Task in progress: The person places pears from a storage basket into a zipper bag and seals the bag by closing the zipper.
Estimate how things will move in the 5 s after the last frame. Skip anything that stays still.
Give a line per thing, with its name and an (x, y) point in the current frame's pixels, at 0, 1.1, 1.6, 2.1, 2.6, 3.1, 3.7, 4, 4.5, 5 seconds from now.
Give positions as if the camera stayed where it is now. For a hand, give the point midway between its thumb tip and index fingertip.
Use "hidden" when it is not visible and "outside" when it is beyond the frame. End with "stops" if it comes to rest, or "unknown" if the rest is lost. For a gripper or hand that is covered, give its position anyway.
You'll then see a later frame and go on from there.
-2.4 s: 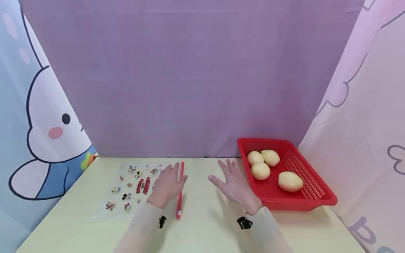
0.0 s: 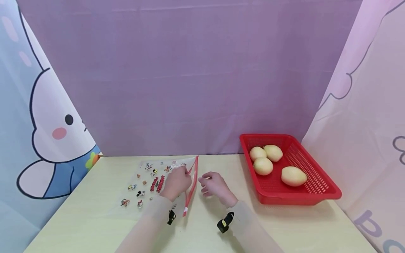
clear cartoon-print bag with red zipper: (156, 186) (169, 183) (184, 181) (191, 178) (196, 178) (199, 178) stops
left hand: (187, 177) (194, 166) (191, 159) (186, 154) (181, 154) (186, 156) (192, 157) (194, 156) (197, 158) (197, 159)
right hand: (199, 179) (202, 175) (208, 169) (219, 163) (228, 159) (231, 159) (226, 161) (225, 160) (232, 165) (247, 161)

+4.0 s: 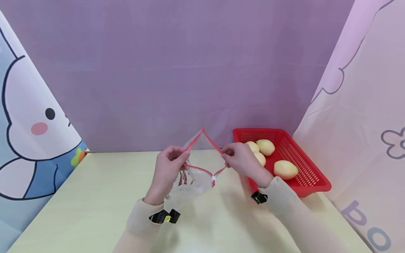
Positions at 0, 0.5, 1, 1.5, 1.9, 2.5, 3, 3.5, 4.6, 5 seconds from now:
pale yellow pear: (285, 169) (285, 169) (285, 169) (285, 169) (285, 169) (285, 169) (284, 171) (283, 174) (277, 165) (275, 160)
right hand: (219, 156) (225, 161) (241, 157) (252, 152) (260, 153) (267, 158) (272, 166) (272, 173) (268, 164) (267, 158)

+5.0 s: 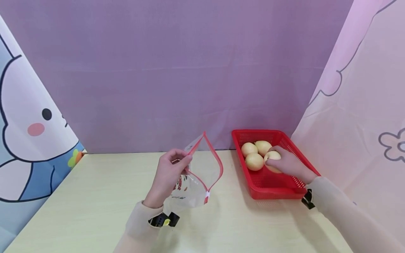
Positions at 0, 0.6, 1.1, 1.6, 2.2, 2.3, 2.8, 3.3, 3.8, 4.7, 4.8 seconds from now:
pale yellow pear: (275, 162) (271, 154) (263, 152) (252, 151) (238, 149) (235, 149) (224, 151) (213, 157) (204, 174) hidden hidden
right hand: (265, 160) (262, 150) (254, 148) (244, 149) (229, 145) (227, 145) (214, 147) (203, 154) (202, 157) (211, 149) (213, 147)

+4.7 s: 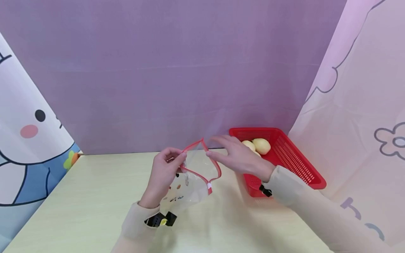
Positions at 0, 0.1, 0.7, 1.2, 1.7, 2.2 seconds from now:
right hand: (208, 148) (210, 146) (222, 140) (231, 136) (239, 139) (241, 146)

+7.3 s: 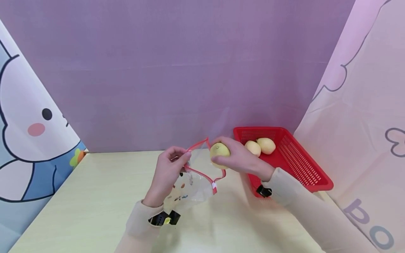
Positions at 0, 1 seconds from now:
pale yellow pear: (220, 155) (210, 158)
right hand: (211, 155) (201, 159)

